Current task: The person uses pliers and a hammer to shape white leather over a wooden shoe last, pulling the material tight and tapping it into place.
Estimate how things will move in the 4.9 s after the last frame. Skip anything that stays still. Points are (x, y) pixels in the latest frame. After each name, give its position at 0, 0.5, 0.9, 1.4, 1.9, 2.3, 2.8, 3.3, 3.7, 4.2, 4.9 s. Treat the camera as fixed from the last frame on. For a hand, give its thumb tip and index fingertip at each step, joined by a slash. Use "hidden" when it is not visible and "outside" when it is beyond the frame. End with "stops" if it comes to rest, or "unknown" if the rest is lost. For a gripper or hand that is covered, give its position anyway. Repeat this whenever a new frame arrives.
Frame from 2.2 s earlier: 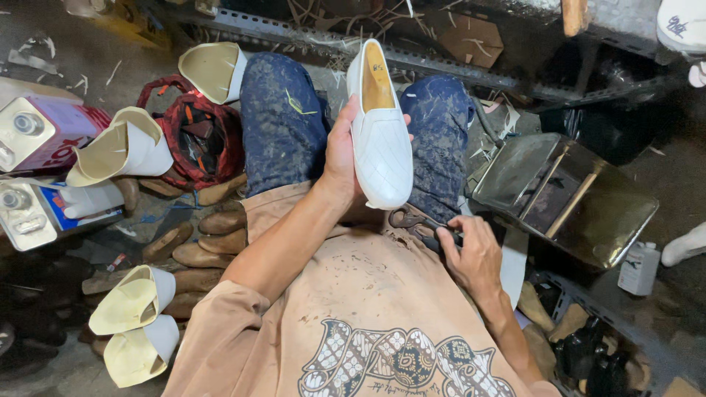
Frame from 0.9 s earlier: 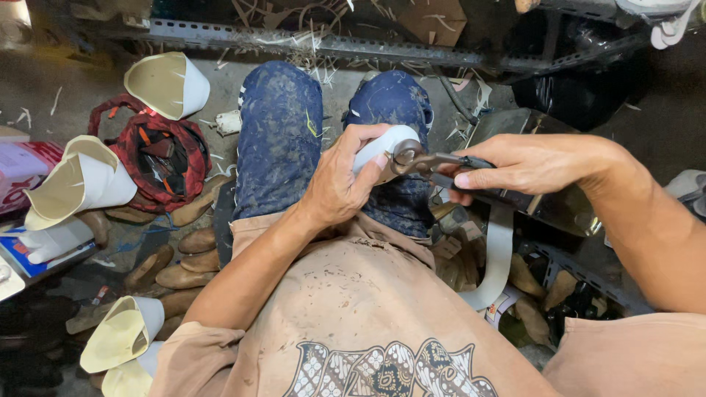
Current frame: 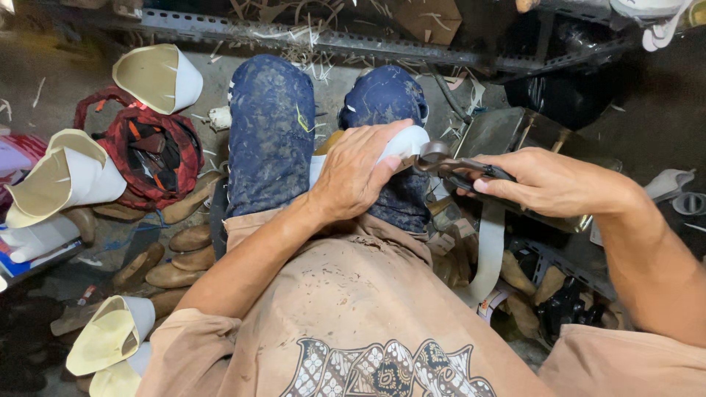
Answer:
white leather shoe on wooden last: (381, 152) (380, 161) (382, 147) (375, 149) (371, 137) (362, 149) (367, 143) (366, 145) (370, 143) stops
metal pliers with black handles: (463, 169) (460, 198) (432, 196) (438, 189) (417, 173) (448, 184) (435, 170) (439, 172) (423, 181) (429, 167) (424, 169)
left hand: (399, 166)/(410, 133) (417, 178)/(426, 143) (383, 159)/(393, 121) (387, 175)/(402, 127) (383, 162)/(394, 123) (395, 172)/(416, 142) (388, 158)/(401, 123) (394, 152)/(397, 126) (386, 152)/(398, 128) (386, 158)/(400, 128) (386, 158)/(398, 130)
right hand: (482, 194)/(464, 189) (493, 229)/(478, 206) (439, 219)/(435, 219) (443, 210)/(444, 226) (423, 194)/(417, 197) (459, 210)/(446, 193) (452, 196)/(446, 180) (478, 184)/(463, 165) (441, 211)/(450, 191) (453, 188)/(446, 172) (435, 192)/(432, 182)

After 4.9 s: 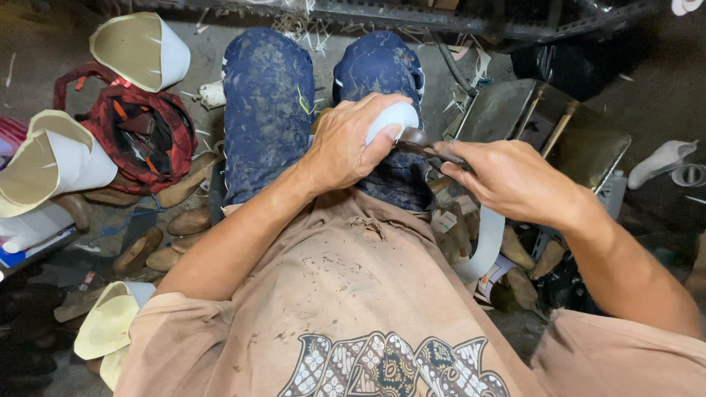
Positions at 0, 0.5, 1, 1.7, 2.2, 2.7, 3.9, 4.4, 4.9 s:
white leather shoe on wooden last: (382, 126) (383, 131) (381, 125) (380, 127) (379, 139) (351, 119) (352, 118) (368, 91) (354, 110)
metal pliers with black handles: (439, 152) (426, 170) (421, 150) (405, 172) (391, 224) (400, 220) stops
hammer with wooden handle: hidden hidden hidden hidden hidden hidden (520, 94) (514, 98) (441, 131)
left hand: (397, 141)/(409, 109) (399, 139)/(413, 113) (392, 132)/(408, 102) (391, 139)/(407, 111) (399, 149)/(410, 119) (411, 126)/(399, 100) (409, 126)/(404, 100) (394, 101)/(387, 70) (367, 95)/(355, 69)
right hand: (449, 176)/(444, 165) (440, 190)/(443, 180) (438, 174)/(440, 168) (413, 191)/(417, 185) (419, 222)/(410, 195) unknown

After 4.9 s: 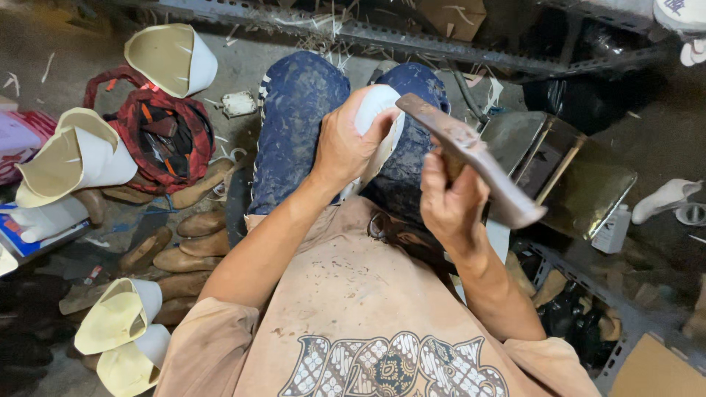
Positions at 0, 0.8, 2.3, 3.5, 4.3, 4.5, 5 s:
white leather shoe on wooden last: (377, 132) (372, 136) (373, 150) (368, 160) (362, 156) stops
hammer with wooden handle: (461, 160) (424, 146) (494, 152) (502, 151) (497, 185) (506, 183) (511, 180)
left hand: (392, 120)/(381, 95) (387, 113)/(379, 91) (414, 170)/(402, 100) (408, 181)/(398, 118) (414, 175)/(417, 132) (441, 173)/(413, 145) (431, 163)/(409, 141)
right hand: (429, 158)/(429, 140) (406, 144)/(411, 140) (478, 162)/(481, 163) (470, 154)/(472, 150) (481, 187)/(482, 179) (487, 187)/(486, 177) (476, 178)/(479, 159)

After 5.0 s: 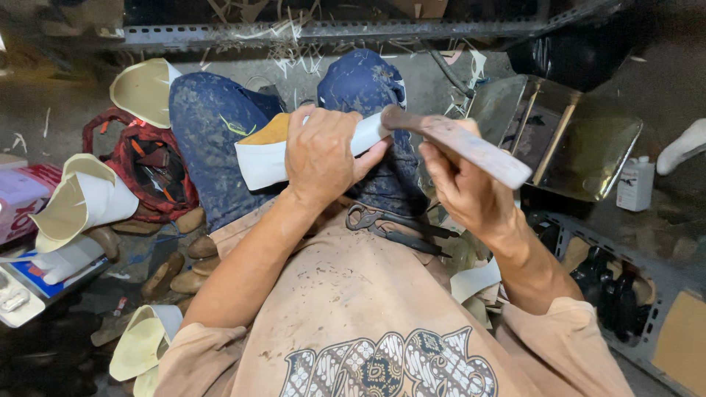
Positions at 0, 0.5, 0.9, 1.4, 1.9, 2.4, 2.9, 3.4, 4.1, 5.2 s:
white leather shoe on wooden last: (314, 149) (313, 147) (312, 146) (339, 176) (312, 126) (309, 132) (311, 130) (310, 134) (312, 128) (306, 131)
hammer with wooden handle: (455, 149) (475, 126) (468, 126) (474, 146) (487, 117) (439, 92) (486, 28) (393, 90) (395, 170) outside
left hand: (385, 146)/(358, 127) (387, 145)/(360, 129) (389, 148)/(362, 131) (335, 209)/(323, 168) (308, 162)/(289, 140) (314, 174)/(299, 155) (308, 175)/(299, 154) (321, 173)/(304, 153) (315, 167)/(295, 145) (337, 201)/(332, 195)
right hand: (418, 153)/(420, 133) (449, 130)/(443, 157) (452, 121)/(445, 150) (466, 133)/(459, 141) (469, 114)/(457, 127) (426, 97)/(437, 126) (452, 44)/(457, 46) (369, 112)/(393, 112) (378, 164)/(389, 157) outside

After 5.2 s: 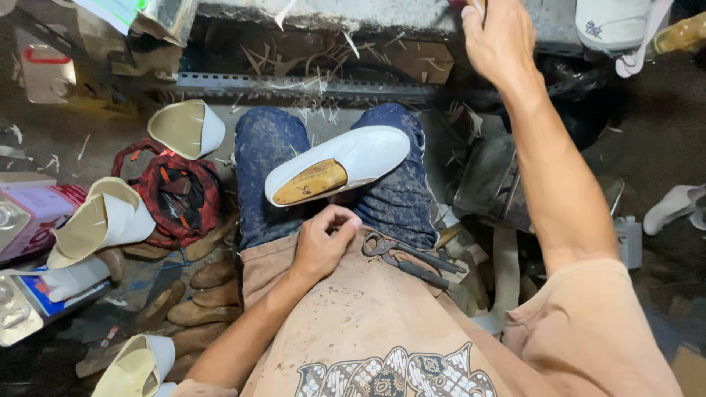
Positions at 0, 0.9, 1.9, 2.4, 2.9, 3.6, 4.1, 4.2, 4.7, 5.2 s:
white leather shoe on wooden last: (338, 164) (322, 164) (321, 164) (330, 173) (335, 171) (340, 173) (334, 154) (327, 156) (330, 163) (318, 159)
hammer with wooden handle: (477, 7) (462, 45) (462, 45) (462, 45) (462, 45) (486, 38) (500, 33) (496, 51) (456, 114) outside
left hand: (359, 227)/(354, 222) (285, 157)/(324, 143) (286, 156)/(331, 144) (306, 162)/(345, 155) (317, 168)/(349, 159) (330, 205)/(331, 193) (348, 187)/(339, 158) (346, 187)/(337, 156) (352, 191)/(343, 170) (363, 231)/(358, 230)
right hand: (472, 18)/(482, 10) (380, 123)/(382, 114) (386, 143)/(382, 129) (357, 231)/(348, 198) (361, 226)/(354, 214) (467, 43)/(480, 20) (494, 37)/(500, 21) (484, 69)/(490, 53) (440, 127)/(447, 134) outside

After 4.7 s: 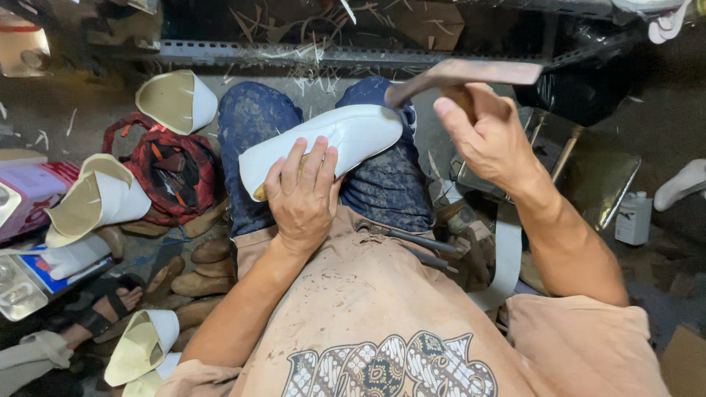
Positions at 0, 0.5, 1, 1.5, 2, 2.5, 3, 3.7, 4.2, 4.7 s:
white leather shoe on wooden last: (322, 149) (309, 144) (273, 158) (233, 169) (239, 168) (242, 166) (247, 167) (251, 164) stops
hammer with wooden handle: (463, 94) outside stops
left hand: (346, 179)/(335, 156) (359, 222)/(353, 219) (238, 161)/(278, 123) (181, 174)/(231, 138) (185, 171)/(237, 137) (190, 170)/(241, 136) (192, 170)/(246, 135) (194, 164)/(247, 129) (196, 165)/(250, 132) (198, 167)/(250, 134)
right hand: (444, 107)/(452, 114) outside (355, 76)/(354, 49) (327, 102)/(326, 95) (331, 104)/(328, 98) (334, 102)/(332, 97) (335, 103)/(332, 98) (339, 97)/(336, 93) stops

